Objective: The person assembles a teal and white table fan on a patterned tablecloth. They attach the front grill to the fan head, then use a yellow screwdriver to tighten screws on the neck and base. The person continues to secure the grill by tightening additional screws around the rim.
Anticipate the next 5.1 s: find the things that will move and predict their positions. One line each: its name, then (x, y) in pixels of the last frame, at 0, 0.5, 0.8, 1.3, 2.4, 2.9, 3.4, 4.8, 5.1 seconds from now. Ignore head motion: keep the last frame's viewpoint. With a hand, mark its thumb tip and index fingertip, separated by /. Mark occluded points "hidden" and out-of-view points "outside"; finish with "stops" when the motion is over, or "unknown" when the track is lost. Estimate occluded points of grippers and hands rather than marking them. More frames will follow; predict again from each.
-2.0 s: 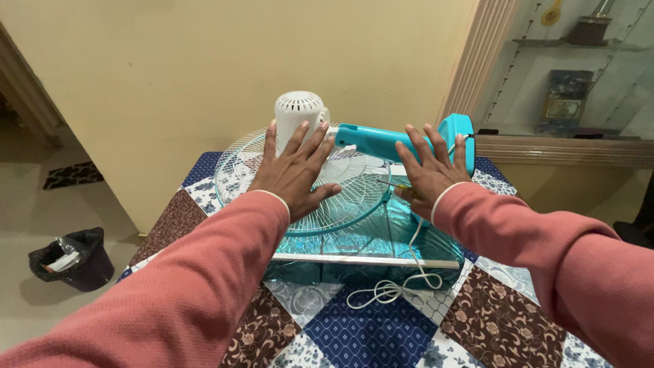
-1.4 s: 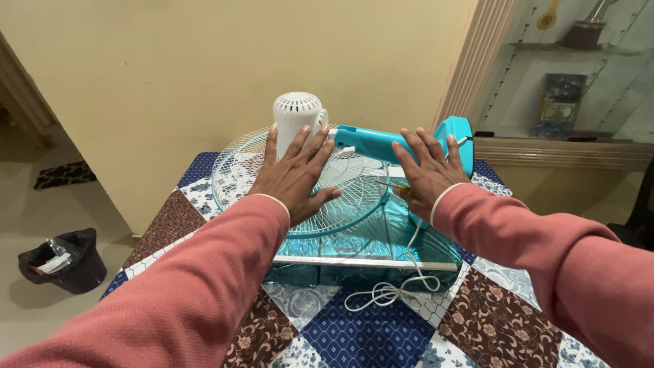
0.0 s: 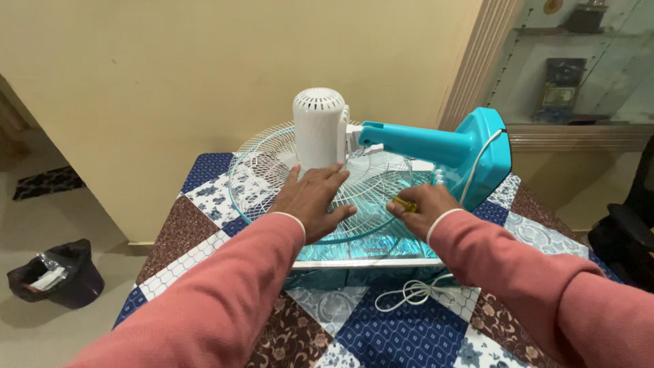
teal and white table fan: (342, 158) (342, 158) (342, 158) (342, 158) (338, 154) (339, 153) (342, 153) (354, 143) (372, 124)
yellow screwdriver: (401, 202) (396, 194) (395, 185) (398, 179) (407, 163) (413, 148) hidden (432, 110) (460, 81)
left hand: (355, 210)/(346, 169) (356, 207)/(350, 185) (359, 210)/(352, 171) (353, 220)/(346, 182) (307, 184)/(293, 142) (250, 194)/(239, 216) (262, 264)/(253, 189) (306, 223)/(329, 173) (307, 139)/(357, 66)
right hand: (386, 204)/(396, 206) (390, 204)/(392, 198) (390, 198)/(390, 193) (394, 189)/(392, 186) (398, 167)/(406, 170) (405, 169)/(419, 156) (457, 171)/(475, 150) (424, 146)/(440, 118) (446, 132)/(465, 92)

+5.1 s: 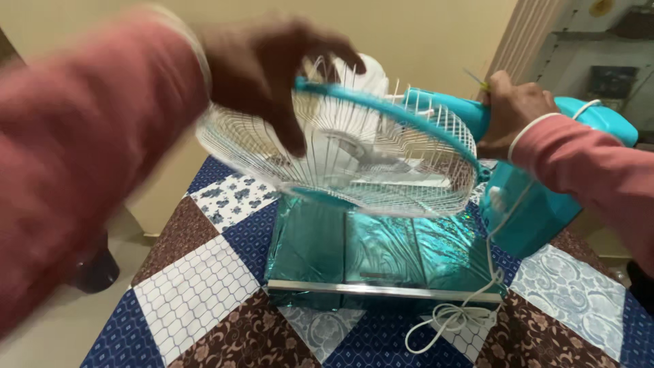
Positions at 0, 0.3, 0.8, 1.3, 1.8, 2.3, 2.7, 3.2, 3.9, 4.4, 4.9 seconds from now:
teal and white table fan: (373, 138) (364, 148) (365, 182) (367, 173) (376, 174) (375, 182) (379, 186) (374, 183) (379, 186) (374, 187) (383, 183)
yellow screwdriver: (484, 86) (477, 99) (462, 123) (448, 148) (483, 151) (511, 153) (501, 183) (493, 205) (573, 195) (552, 232) (513, 300)
left hand: (301, 150)/(362, 67) (342, 91)/(372, 6) (301, 77)/(264, 50) (273, 200)/(248, 220) (295, 201)/(244, 219) (292, 207)/(248, 218) (289, 184)/(239, 198) (272, 167)/(246, 207) (277, 170)/(264, 205) (289, 183)/(248, 192) (299, 187)/(281, 214)
right hand: (466, 144)/(489, 99) (464, 156)/(461, 125) (475, 185)/(467, 174) (490, 176)/(476, 194) (467, 180)/(472, 155) (481, 173)/(498, 158) (484, 222)/(498, 202) (471, 236)/(480, 223) (530, 229)/(563, 213) (492, 265)/(544, 253) (443, 317)/(473, 313)

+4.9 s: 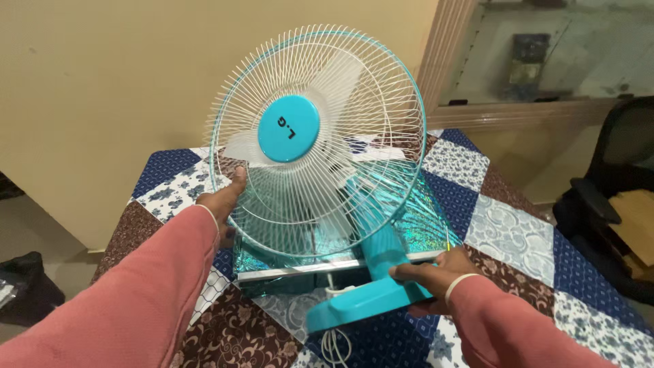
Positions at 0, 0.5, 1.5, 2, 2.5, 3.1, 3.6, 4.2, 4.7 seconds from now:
teal and white table fan: (325, 158) (324, 163) (342, 168) (340, 171) (345, 174) (345, 169) (341, 165) (336, 159) (339, 156)
yellow screwdriver: (449, 246) (386, 285) (423, 203) (423, 205) (406, 240) (406, 245) (402, 208) (377, 192) (408, 208)
left hand: (244, 173)/(231, 203) (248, 175)/(226, 132) (323, 188)/(283, 174) (371, 283)/(330, 176) (365, 276)/(331, 171) (365, 275)/(330, 172) (365, 258)/(324, 156) (360, 245)/(320, 147) (355, 249)/(319, 149)
right hand: (391, 272)/(419, 265) (337, 305)/(383, 304) (384, 215)/(413, 213) (392, 217)/(400, 221) (413, 251)/(414, 255) (405, 254)/(394, 242) (395, 209)/(387, 207) (379, 199)/(374, 202) (404, 219)/(392, 210)

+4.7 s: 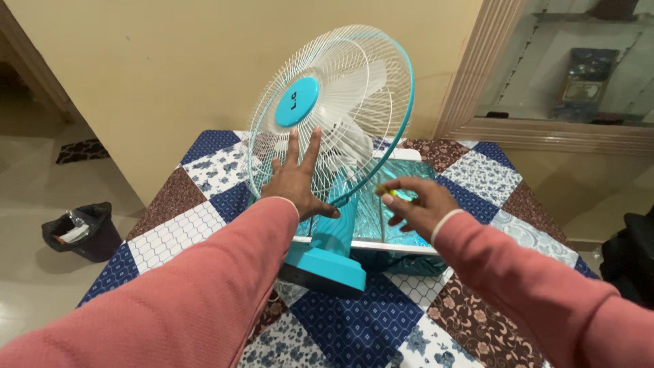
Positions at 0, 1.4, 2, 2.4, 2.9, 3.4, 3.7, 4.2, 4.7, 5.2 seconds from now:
yellow screwdriver: (391, 192) (393, 195) (391, 199) (391, 194) (386, 191) (378, 193) (378, 193) (379, 195) (381, 199) (382, 200)
right hand: (384, 200)/(378, 193) (387, 204)/(385, 192) (386, 207)/(384, 194) (386, 203)/(386, 191) (385, 198)/(382, 186) (386, 195)/(382, 185) (384, 192)/(381, 188) (385, 190)/(387, 194) (384, 193)/(391, 202) (384, 195)/(397, 209)

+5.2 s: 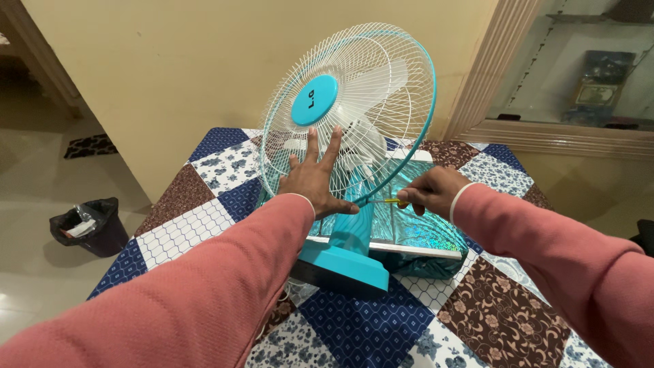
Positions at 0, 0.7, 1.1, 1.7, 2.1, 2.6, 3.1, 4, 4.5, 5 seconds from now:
yellow screwdriver: (394, 200) (392, 198) (387, 196) (387, 187) (397, 194) (400, 193) (390, 195) (391, 193) (378, 199) (388, 196)
right hand: (398, 196)/(410, 209) (392, 189)/(400, 200) (390, 198)/(394, 188) (391, 184)/(400, 183) (397, 202)/(396, 188) (400, 197)/(399, 189) (390, 188)/(393, 188) (386, 201)/(382, 189) (377, 181)/(389, 192) (382, 204)/(387, 196)

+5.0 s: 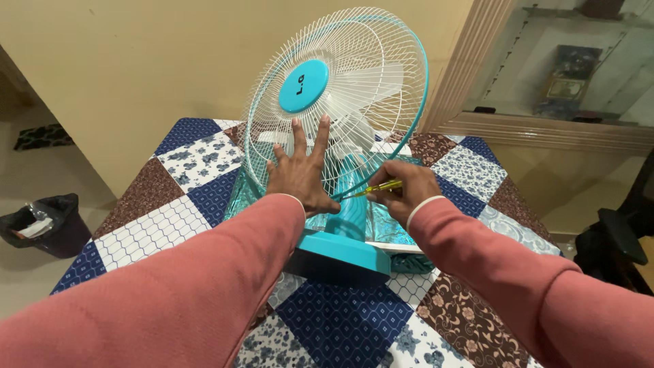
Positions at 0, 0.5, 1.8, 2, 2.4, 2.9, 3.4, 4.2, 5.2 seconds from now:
right hand: (370, 196)/(376, 188) (364, 191)/(375, 194) (365, 189)/(375, 199) (379, 179)/(389, 190) (381, 185)/(385, 184) (377, 186)/(384, 195) (380, 193)/(377, 185) (376, 186)/(384, 191) (377, 193)/(384, 202)

